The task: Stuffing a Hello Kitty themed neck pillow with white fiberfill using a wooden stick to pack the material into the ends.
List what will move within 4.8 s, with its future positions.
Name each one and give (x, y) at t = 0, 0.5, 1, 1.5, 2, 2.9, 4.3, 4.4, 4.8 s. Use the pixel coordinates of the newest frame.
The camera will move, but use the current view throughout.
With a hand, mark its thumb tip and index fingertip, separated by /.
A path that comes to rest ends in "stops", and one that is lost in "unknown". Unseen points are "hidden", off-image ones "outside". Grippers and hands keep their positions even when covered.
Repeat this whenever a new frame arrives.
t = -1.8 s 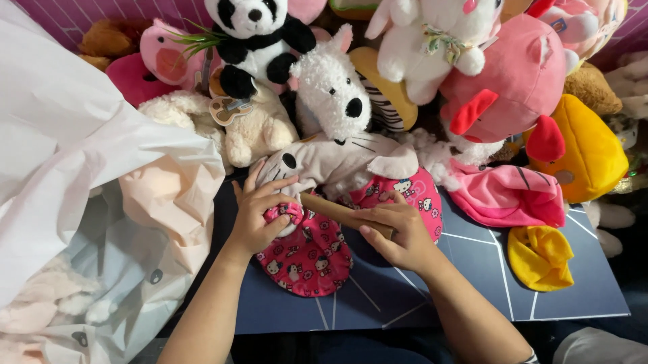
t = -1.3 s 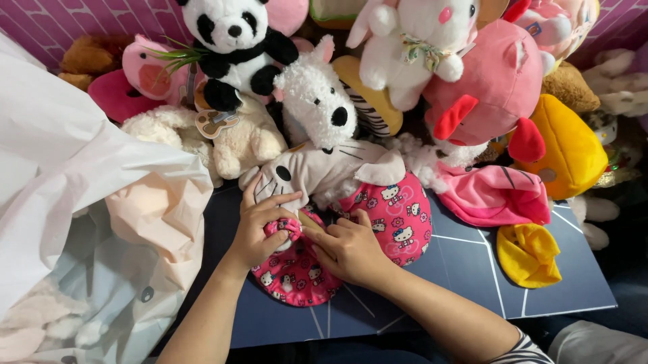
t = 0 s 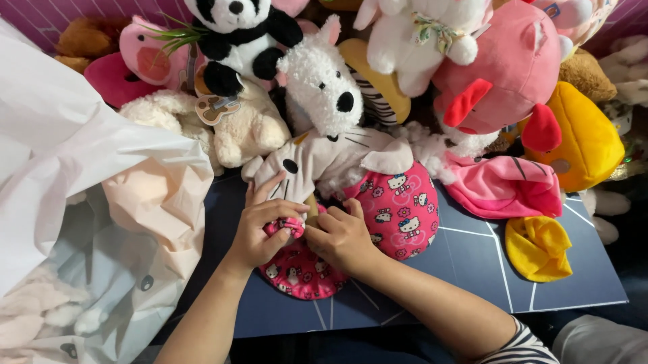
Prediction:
wooden stick: (313, 210) (408, 268) (473, 239) (455, 249) stops
tuft of white fiberfill: hidden hidden hidden hidden (435, 164) (371, 204) (309, 200) (309, 205) (307, 217)
left hand: (291, 232)/(301, 227) (290, 225)/(295, 213) (296, 220)/(298, 205) (296, 219)/(300, 207) (296, 219)/(300, 204) (277, 216)/(284, 203) (272, 211)/(281, 207) stops
right hand: (310, 228)/(308, 230) (444, 263)/(444, 249) (483, 258)/(487, 238) (451, 191)/(460, 162) (430, 166)/(433, 159) (389, 210)/(384, 198) (306, 205)/(304, 190) (309, 207)/(308, 197) (296, 219)/(286, 209)

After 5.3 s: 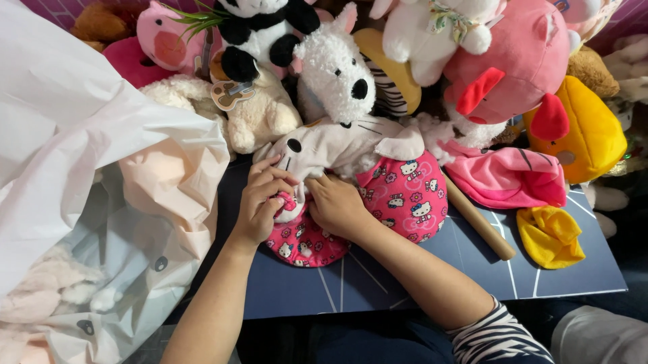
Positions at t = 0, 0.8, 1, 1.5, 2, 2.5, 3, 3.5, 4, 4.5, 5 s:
wooden stick: (476, 216) (476, 216) (476, 216) (476, 216) (476, 216) (476, 216) (478, 215) (386, 224) (341, 228) (338, 220) (341, 228)
left hand: (284, 198)/(293, 201) (284, 194)/(293, 195) (281, 192)/(290, 193) (286, 190)/(295, 184) (285, 191)/(295, 190) (288, 190)/(299, 191) (289, 196)/(301, 192) (290, 198)/(302, 191) (286, 196)/(298, 191) (263, 175)/(266, 162) (277, 177)/(279, 166)
right hand: (316, 203)/(312, 189) (309, 186)/(312, 184) (310, 197)/(297, 183) (310, 212)/(310, 194) (316, 197)/(305, 171) (348, 226)/(339, 217) (489, 253)/(497, 235) (414, 266)/(404, 241) (345, 258)/(345, 229) (359, 253)/(357, 228) (355, 258)/(347, 223)

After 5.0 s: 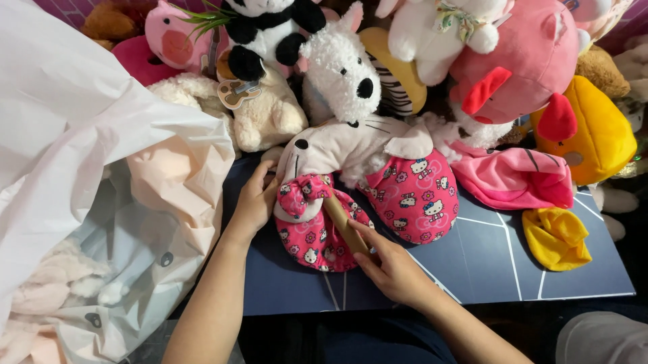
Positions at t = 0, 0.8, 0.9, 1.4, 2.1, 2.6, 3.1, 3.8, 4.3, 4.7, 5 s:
wooden stick: (345, 226) (380, 221) (384, 227) (378, 220) (365, 217) (351, 221) (359, 215) (341, 215) (347, 216) (356, 231) (350, 206)
left hand: (282, 175)/(284, 165) (276, 172)/(272, 168) (275, 172)/(273, 168) (274, 178)/(271, 182) (295, 183)/(281, 191) (300, 184)/(299, 192) (294, 180)/(285, 182) (288, 176)/(288, 152) (287, 184)/(260, 141) (289, 186)/(293, 149) (298, 189)/(295, 153)
right hand: (358, 258)/(350, 222) (402, 253)/(399, 224) (404, 258)/(400, 228) (404, 247)/(396, 223) (383, 250)/(379, 227) (359, 243)/(350, 217) (375, 240)/(366, 218) (350, 240)/(343, 217) (351, 230)/(342, 203) (364, 253)/(356, 230) (351, 230)/(339, 210)

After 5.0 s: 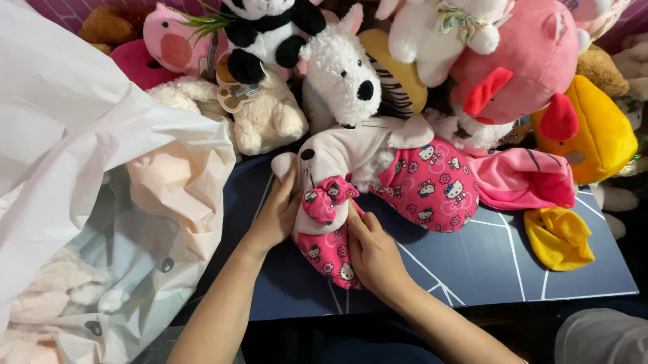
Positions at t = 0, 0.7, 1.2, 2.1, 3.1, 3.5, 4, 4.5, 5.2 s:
wooden stick: (353, 209) (347, 259) (326, 220) (337, 230) (435, 248) (420, 237) (400, 224) (401, 216) (387, 256)
left hand: (300, 192)/(296, 156) (308, 188)/(288, 151) (318, 207)/(308, 157) (314, 205)/(306, 159) (310, 178)/(316, 153) (317, 177)/(318, 159) (279, 198)/(266, 197) (319, 245)/(296, 191) (280, 220)/(283, 185)
right hand: (354, 233)/(342, 213) (337, 306)/(332, 251) (310, 261)/(315, 219) (326, 279)/(323, 238) (483, 316)/(450, 273) (458, 291)/(430, 256) (438, 266)/(413, 238) (452, 231)/(413, 212) (444, 295)/(401, 270)

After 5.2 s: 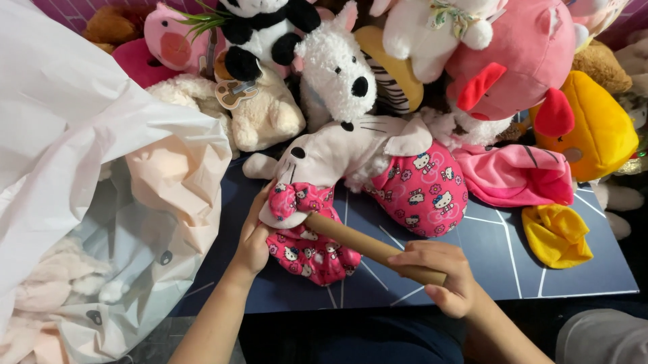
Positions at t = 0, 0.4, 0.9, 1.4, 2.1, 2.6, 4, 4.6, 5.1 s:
Hello Kitty neck pillow: (334, 158) (335, 158) (335, 158) (337, 167) (346, 182) (330, 170) (338, 169) (341, 165) (344, 172)
wooden stick: (375, 249) (380, 221) (367, 191) (361, 180) (352, 242) (337, 225) (349, 232) (355, 219) (361, 235)
left hand: (273, 214)/(277, 179) (273, 232)/(278, 182) (280, 239)/(288, 184) (287, 237)/(293, 188) (300, 243)/(269, 194) (313, 263)/(318, 224) (305, 246)/(304, 215) (328, 260)/(327, 269) (297, 219)/(290, 212)
right hand: (428, 286)/(390, 263) (422, 247)/(393, 226) (411, 191)/(378, 182) (374, 155)/(356, 167) (362, 262)/(348, 237) (334, 242)/(327, 218) (359, 252)/(347, 228) (349, 233)/(348, 228) (367, 250)/(356, 227)

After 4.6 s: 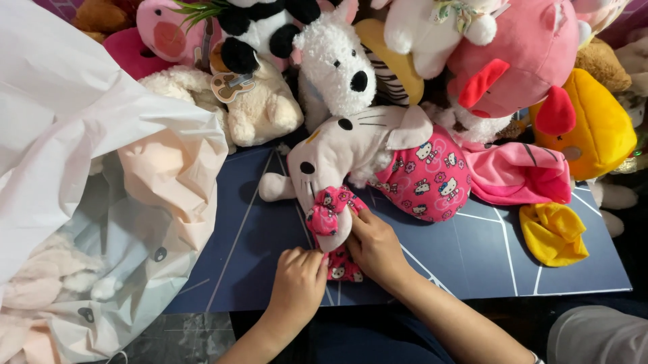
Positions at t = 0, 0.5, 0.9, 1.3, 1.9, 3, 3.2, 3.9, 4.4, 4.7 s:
Hello Kitty neck pillow: (339, 161) (343, 169) (346, 176) (336, 160) (339, 161) (332, 170) (329, 169) (330, 164) stops
wooden stick: (353, 216) (360, 233) (377, 253) (363, 214) hidden (426, 222) (421, 221) (389, 171) (446, 182) (412, 188)
left hand: (325, 257)/(324, 267) (294, 216)/(287, 209) (295, 204)/(284, 201) (296, 206)/(290, 207) (312, 220)/(310, 220) (304, 165)/(300, 159) (300, 164)/(297, 153) (317, 178)/(318, 137) (313, 170)/(311, 134) (310, 170)/(309, 134)
right hand: (347, 230)/(346, 225) (365, 248)/(354, 224) (391, 277)/(383, 257) (367, 237)/(359, 212) (362, 227)/(355, 216) (459, 244)/(454, 228) (453, 243)/(448, 227) (391, 175)/(383, 161) (497, 174)/(492, 170) (438, 188)/(441, 178)

